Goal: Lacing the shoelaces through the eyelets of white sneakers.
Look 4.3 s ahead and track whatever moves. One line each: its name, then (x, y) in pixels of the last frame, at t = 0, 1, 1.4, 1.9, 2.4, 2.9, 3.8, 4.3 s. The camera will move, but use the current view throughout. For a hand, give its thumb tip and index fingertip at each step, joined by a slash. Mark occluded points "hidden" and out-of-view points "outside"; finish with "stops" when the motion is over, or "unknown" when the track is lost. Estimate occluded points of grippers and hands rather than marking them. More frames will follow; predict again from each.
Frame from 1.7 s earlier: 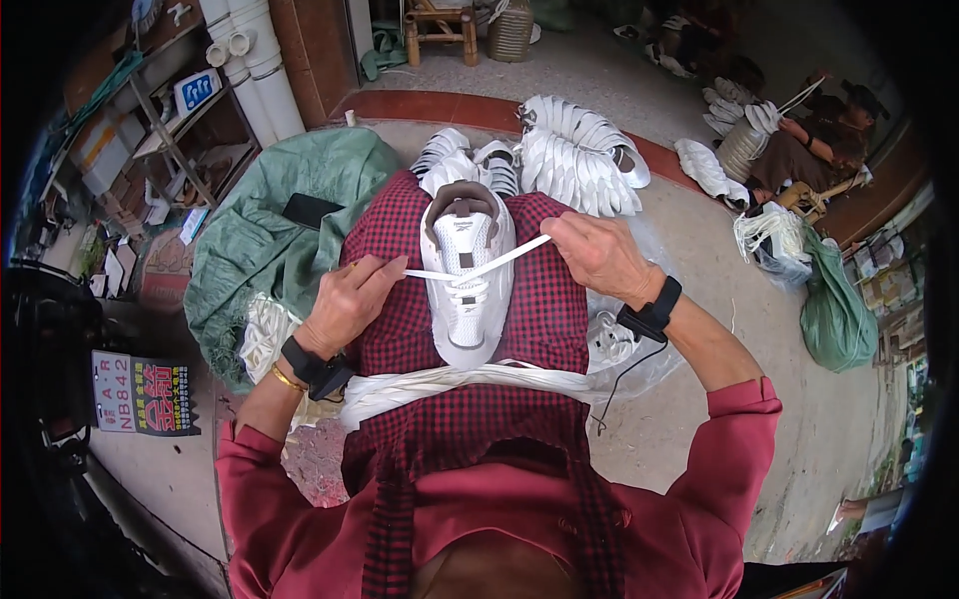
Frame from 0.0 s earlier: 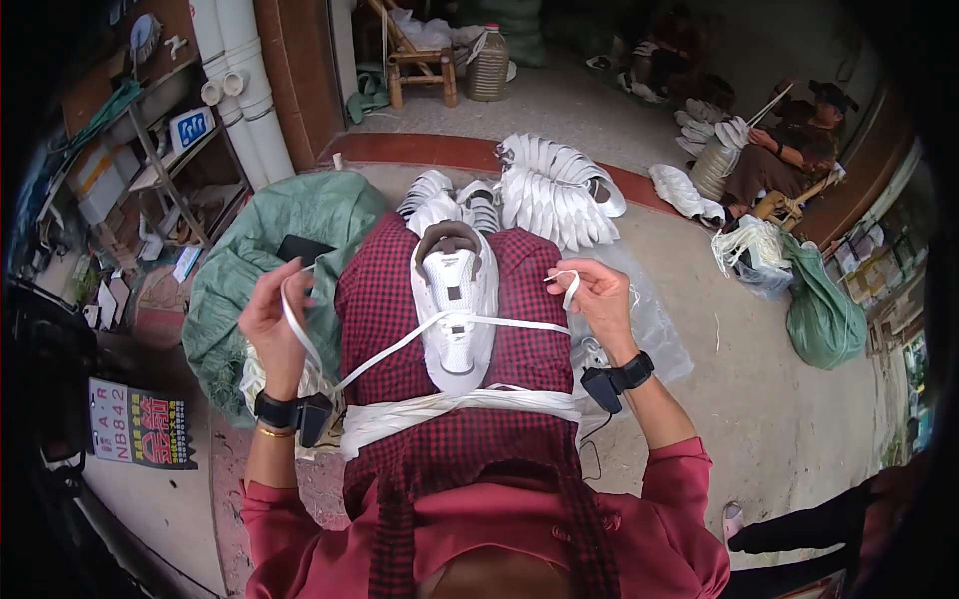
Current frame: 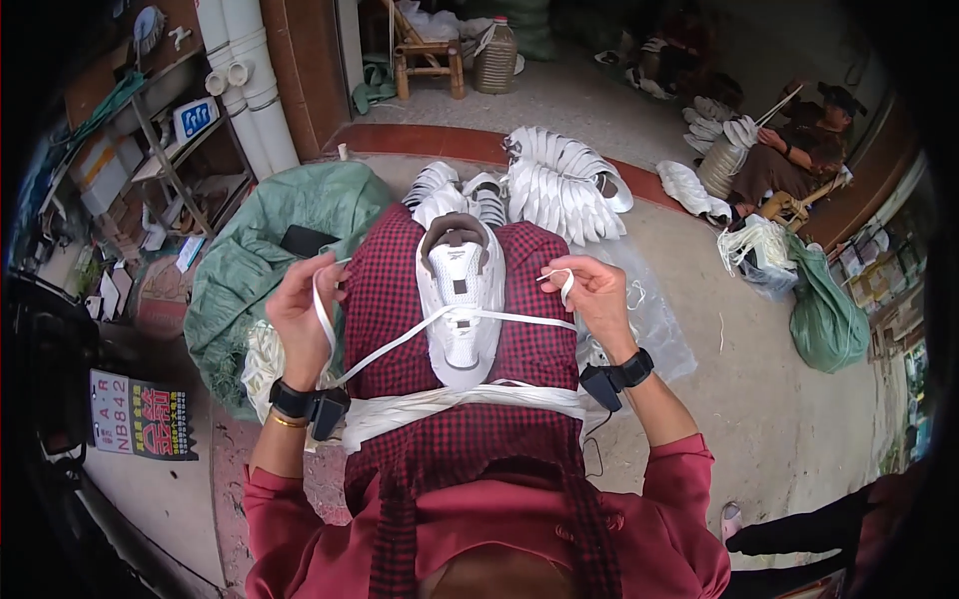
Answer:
white sneaker with brown lining: (460, 299) (454, 302) (464, 294) (450, 316) (452, 316) stops
flat white shoelace: (460, 311) (459, 318) (467, 311) (441, 315) (440, 314) (445, 312) stops
left hand: (334, 271)/(331, 254) (422, 316)/(422, 307) (436, 305)/(435, 299) (401, 311)/(415, 298) (412, 303)/(404, 294) (422, 299)/(410, 290) (417, 243)/(426, 242) (425, 249)/(436, 258)
right hand: (553, 273)/(549, 267) (491, 298)/(498, 294) (498, 290)/(500, 282) (477, 299)/(465, 288) (456, 289)/(463, 276) (454, 235)/(450, 256) (452, 237)/(443, 249) (455, 236)/(444, 250)

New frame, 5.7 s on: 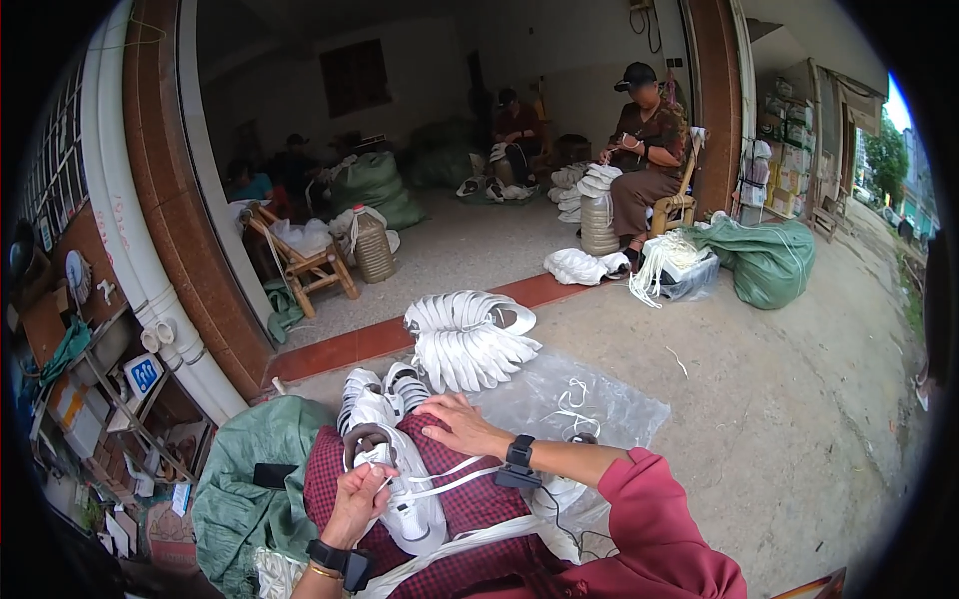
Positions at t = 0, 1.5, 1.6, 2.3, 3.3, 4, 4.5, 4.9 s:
right hand: (425, 432)/(419, 414) (447, 439)/(453, 394) stops

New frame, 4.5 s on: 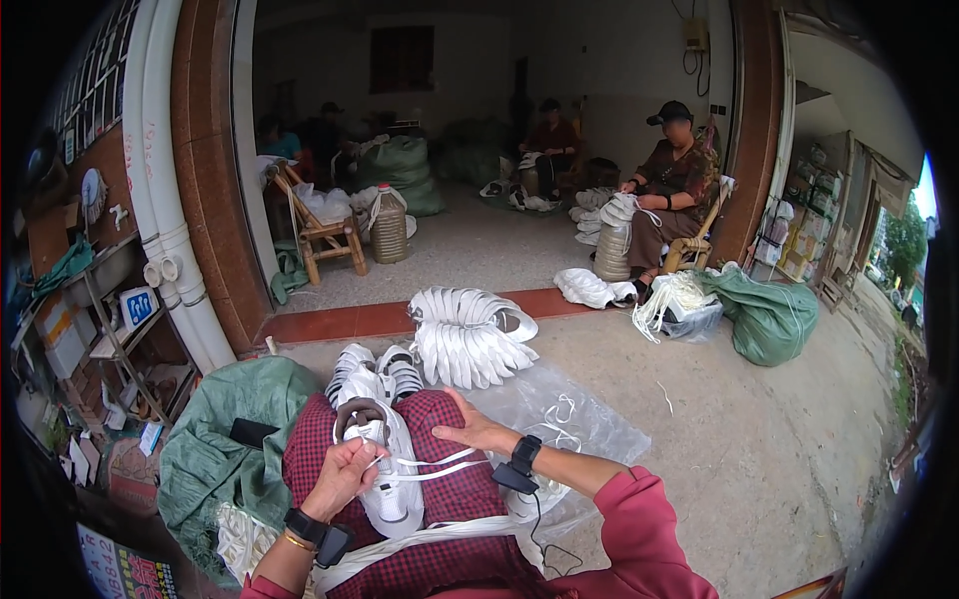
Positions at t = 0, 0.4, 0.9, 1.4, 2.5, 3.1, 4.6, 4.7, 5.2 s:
left hand: (370, 444)/(387, 459) (373, 443)/(390, 458) (372, 443)/(388, 458) (374, 442)/(391, 458) (368, 447)/(382, 466) (364, 446)/(377, 465) (369, 444)/(390, 454) (375, 438)/(396, 449) (379, 432)/(401, 443)
right hand: (431, 435)/(443, 389) (434, 432)/(446, 388) (434, 432)/(447, 387) (435, 431)/(449, 387) (479, 314)/(499, 268) (520, 295)/(515, 289) (399, 479)/(391, 462) (402, 477)/(394, 454) (394, 474)/(391, 461)

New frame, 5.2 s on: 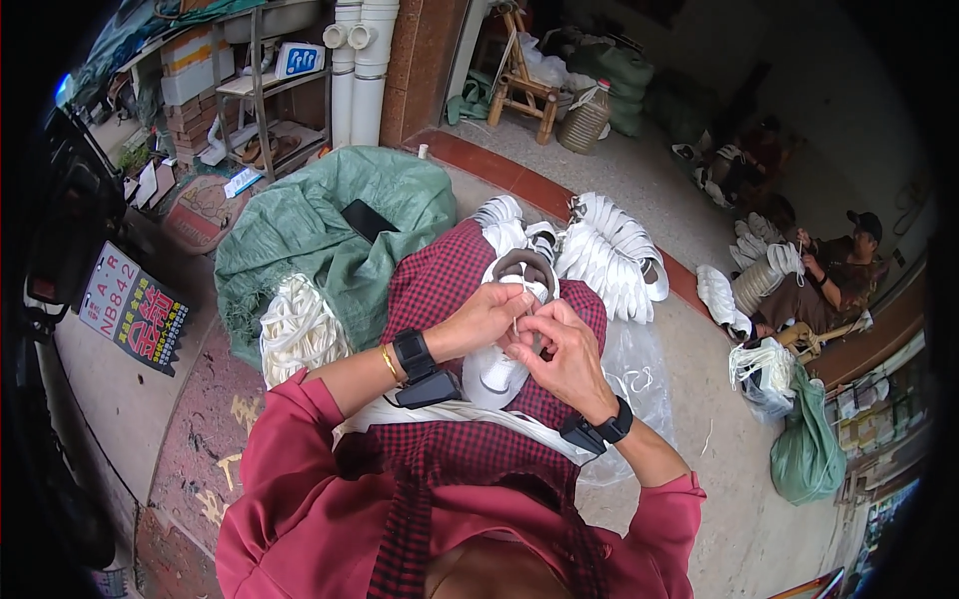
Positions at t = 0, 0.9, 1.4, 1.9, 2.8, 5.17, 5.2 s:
flat white shoelace: (512, 331) (501, 323) (512, 327) (503, 330) (514, 326) (533, 323) (533, 327)
left hand: (530, 294)/(539, 316) (353, 236)/(356, 236) (478, 347)/(481, 333) (469, 336)/(476, 328) (471, 319)/(465, 316) (506, 334)/(516, 323) (505, 326)/(514, 315)
right hand: (518, 342)/(525, 327) (603, 284)/(596, 284) (596, 319)/(600, 301) (528, 335)/(528, 327) (569, 317)/(565, 327) (551, 255)/(556, 259) (548, 258)/(554, 260)

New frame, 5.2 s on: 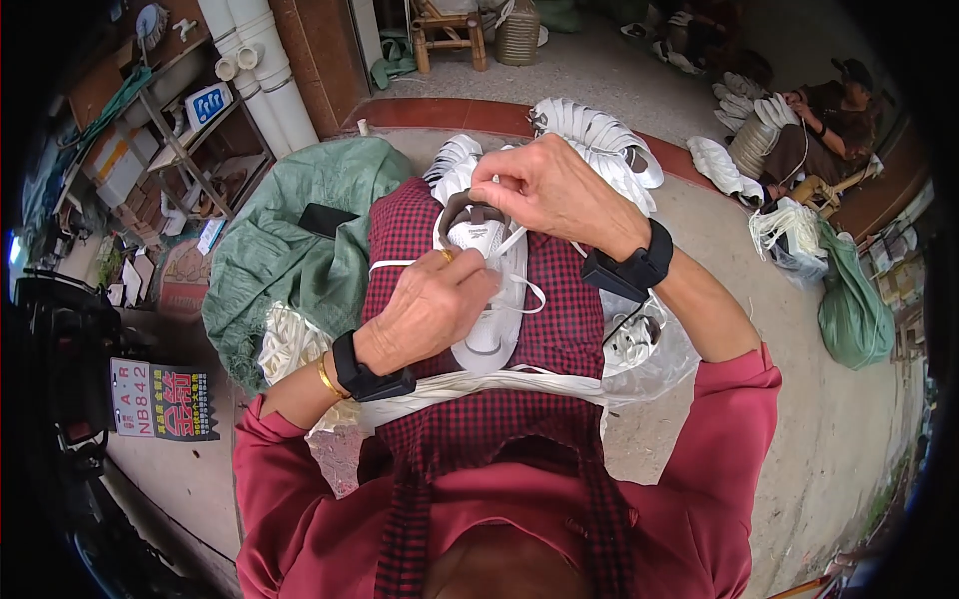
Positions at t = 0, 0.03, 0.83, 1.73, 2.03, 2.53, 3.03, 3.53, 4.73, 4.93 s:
flat white shoelace: (499, 273) (500, 276) (486, 271) (490, 285) (485, 286) (489, 280) (471, 278) (483, 276) stops
left hand: (477, 292)/(483, 277) (474, 284)/(478, 269) (378, 251)/(372, 240) (475, 303)/(471, 281) (474, 303)/(470, 282) (445, 261)/(431, 264) (396, 263)/(391, 273) (465, 255)/(435, 247) (470, 284)/(438, 278) (465, 282)/(439, 276)
right hand: (487, 193)/(498, 194) (484, 198)/(495, 196) (520, 213)/(515, 205) (527, 280)/(523, 272) (523, 285)/(518, 279) (529, 288)/(501, 260) (515, 286)/(491, 264) (510, 257)/(522, 255) (524, 272)/(530, 252) (517, 272)/(529, 255)

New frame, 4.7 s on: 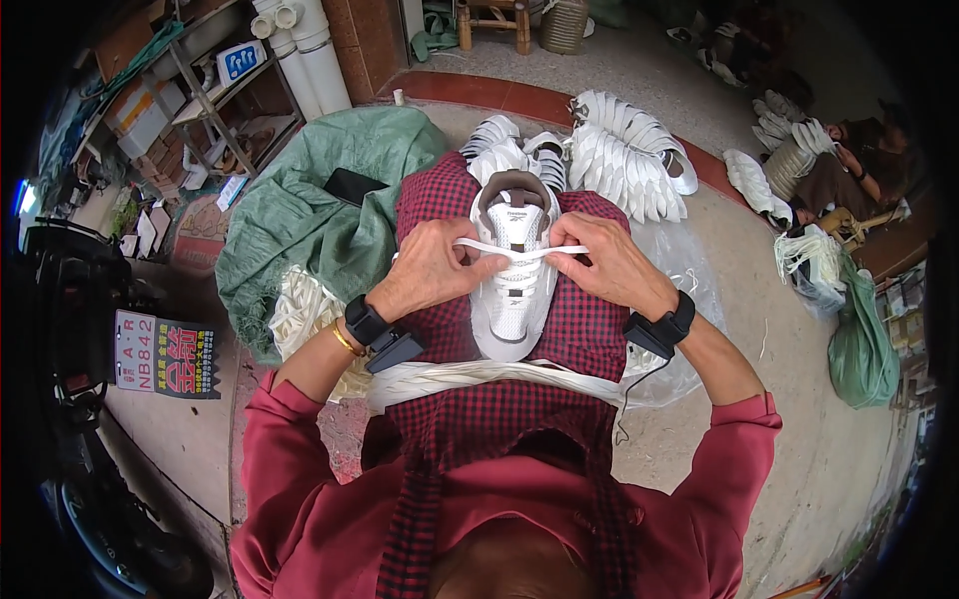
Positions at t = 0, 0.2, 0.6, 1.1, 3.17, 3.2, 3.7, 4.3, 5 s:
flat white shoelace: (517, 262) (518, 264) (513, 261) (512, 262) (554, 260) (555, 260) (543, 269) stops
left hand: (499, 267)/(466, 257) (494, 265)/(467, 256) (468, 253)/(444, 259) (405, 264)/(399, 245) (501, 297)/(529, 280) (501, 300)/(528, 283) (484, 286)/(517, 262) (484, 290)/(512, 276) (507, 335)/(518, 325)
right hand: (556, 261)/(564, 243) (548, 261)/(562, 246) (556, 254)/(563, 248) (585, 264)/(587, 248) (854, 240)/(850, 218) (850, 244)/(848, 222) (791, 270)/(792, 257) (773, 269)/(770, 256) (778, 277)/(774, 262)

